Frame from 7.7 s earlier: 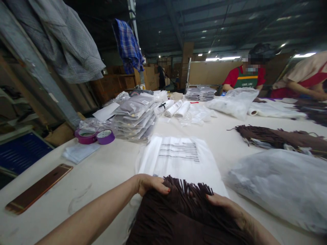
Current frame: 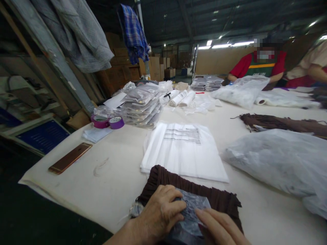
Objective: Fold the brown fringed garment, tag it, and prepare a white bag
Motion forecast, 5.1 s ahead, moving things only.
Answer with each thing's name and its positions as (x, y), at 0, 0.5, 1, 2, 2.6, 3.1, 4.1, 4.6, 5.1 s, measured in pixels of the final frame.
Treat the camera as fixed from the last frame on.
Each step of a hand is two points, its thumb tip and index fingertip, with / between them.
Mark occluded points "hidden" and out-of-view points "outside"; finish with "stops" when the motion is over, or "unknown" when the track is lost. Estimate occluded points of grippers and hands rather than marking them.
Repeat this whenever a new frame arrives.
brown fringed garment: (189, 197) (195, 204) (195, 204) (194, 205) (196, 203) (186, 194) (187, 191) stops
small translucent plastic packet: (190, 212) (176, 211) (175, 210) (174, 208) (177, 217) (187, 204) stops
brown cardboard hang tag: hidden hidden hidden (100, 198) (174, 206) (168, 205) stops
left hand: (184, 215)/(187, 208) (122, 237)/(121, 232) outside (81, 206)/(95, 202) (167, 211)/(179, 202) (160, 178)/(165, 178) (179, 175)/(179, 163) (193, 172)/(192, 164) (193, 161)/(192, 162)

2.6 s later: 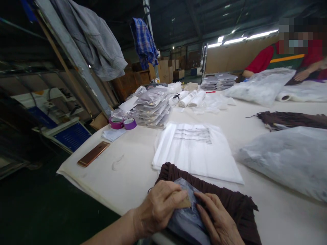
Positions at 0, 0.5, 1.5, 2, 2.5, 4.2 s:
brown fringed garment: (207, 201) (196, 191) (196, 188) stops
small translucent plastic packet: (188, 214) (198, 202) stops
left hand: (177, 204)/(189, 196) (170, 174)/(175, 174) (189, 174)/(189, 162) (203, 171)/(202, 163) (203, 160)/(202, 161) (194, 163)/(193, 164)
right hand: (200, 208)/(194, 194) (221, 192)/(216, 179) (208, 161)/(206, 163) (207, 159)/(207, 161) (206, 156)/(206, 161) unknown

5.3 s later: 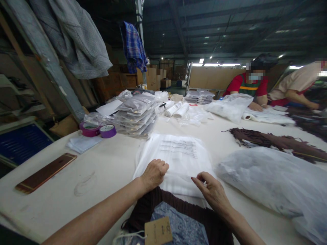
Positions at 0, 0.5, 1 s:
left hand: (160, 169)/(165, 173) (164, 169)/(166, 172) (140, 165)/(143, 169)
right hand: (193, 178)/(197, 183) (177, 178)/(176, 174) (223, 188)/(218, 186)

